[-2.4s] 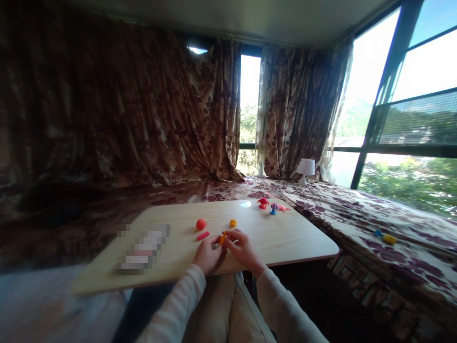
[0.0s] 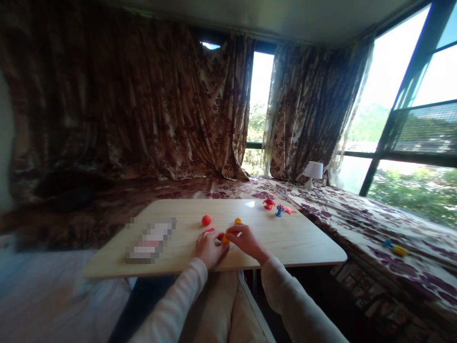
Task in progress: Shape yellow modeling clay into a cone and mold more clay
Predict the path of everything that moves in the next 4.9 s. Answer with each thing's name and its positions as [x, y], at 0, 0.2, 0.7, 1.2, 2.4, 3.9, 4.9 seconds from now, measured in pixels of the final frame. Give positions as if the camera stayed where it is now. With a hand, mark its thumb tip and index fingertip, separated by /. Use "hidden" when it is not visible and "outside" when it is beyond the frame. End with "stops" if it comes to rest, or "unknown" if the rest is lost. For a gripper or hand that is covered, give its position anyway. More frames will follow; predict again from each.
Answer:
small yellow clay ball: [238, 221] [238, 221] [238, 221] [238, 221] [238, 221] [215, 249] [218, 240]
left hand: [226, 243]/[226, 236] [226, 243]/[225, 236] [227, 243]/[226, 236] [224, 241]/[225, 235] [220, 224]/[220, 224] [217, 245]/[218, 240] [225, 241]/[225, 236]
right hand: [228, 234]/[226, 234] [228, 234]/[225, 238] [228, 233]/[225, 238] [228, 240]/[226, 237] [235, 234]/[232, 226] [225, 259]/[219, 240] [226, 234]/[223, 232]

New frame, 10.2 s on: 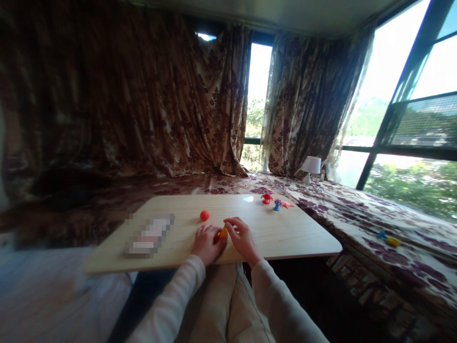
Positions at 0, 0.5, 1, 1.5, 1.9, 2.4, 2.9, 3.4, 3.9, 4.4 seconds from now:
yellow clay cone: [224, 232] [224, 233] [222, 234] [223, 234] [223, 234] [223, 233] [223, 233] [235, 236] [238, 243] [240, 248]
left hand: [224, 236]/[225, 232] [225, 237]/[225, 233] [225, 236]/[226, 230] [225, 236]/[227, 231] [224, 236]/[227, 231] [224, 237]/[226, 232] [224, 238]/[225, 229] [230, 240]/[239, 239] [235, 247]/[243, 240] [237, 251]/[242, 247]
right hand: [226, 224]/[222, 224] [227, 223]/[221, 222] [224, 227]/[220, 226] [223, 227]/[221, 230] [224, 225]/[221, 226] [224, 223]/[220, 226] [230, 221]/[223, 222] [258, 244]/[249, 235] [248, 250]/[241, 244] [241, 269]/[242, 246]

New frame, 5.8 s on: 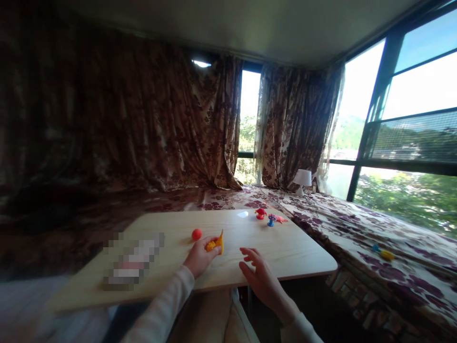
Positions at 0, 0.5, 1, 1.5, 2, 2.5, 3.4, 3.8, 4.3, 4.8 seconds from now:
yellow clay cone: [220, 243] [221, 242] [225, 245] [223, 248] stops
left hand: [220, 246]/[220, 238] [219, 241]/[220, 239] [216, 246]/[216, 240] [220, 247]/[222, 244] [221, 247]/[222, 247] [221, 247]/[222, 247] [222, 256]/[222, 246] [223, 257]/[225, 248] stops
right hand: [243, 262]/[238, 249] [221, 249]/[220, 242] [228, 253]/[224, 244] [229, 254]/[221, 248] [222, 238]/[220, 237] [224, 234]/[222, 234] [224, 246]/[221, 245] stops

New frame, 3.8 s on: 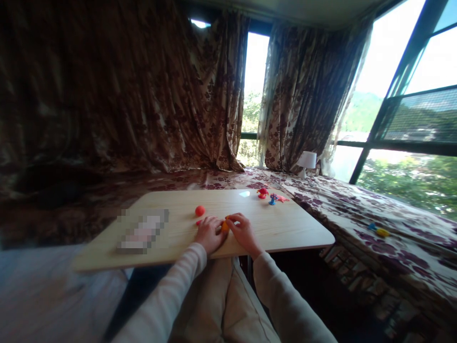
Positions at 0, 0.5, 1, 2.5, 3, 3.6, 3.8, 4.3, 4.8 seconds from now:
right hand: [227, 220]/[224, 221] [227, 221]/[225, 222] [228, 221]/[224, 223] [230, 216]/[225, 217] [229, 218]/[225, 219] [229, 219]/[225, 220] [229, 218]/[226, 219] [231, 216]/[226, 217] [249, 227]/[243, 221]

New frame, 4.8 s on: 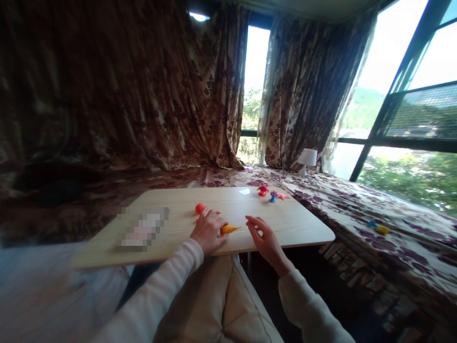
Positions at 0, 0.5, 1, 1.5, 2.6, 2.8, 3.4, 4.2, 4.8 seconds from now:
yellow clay cone: [228, 229] [230, 241] [230, 244] [232, 240] [233, 243] [229, 230] [229, 222] stops
left hand: [226, 234]/[229, 229] [225, 246]/[232, 236] [228, 246]/[231, 241] [230, 243]/[230, 243] [229, 247]/[230, 243] [227, 235]/[230, 229] [227, 227]/[228, 222] stops
right hand: [249, 225]/[243, 218] [249, 259]/[241, 234] [245, 268]/[239, 243] [245, 268]/[239, 244] [249, 269]/[243, 243] [253, 244]/[248, 227] [231, 213]/[226, 211] stops

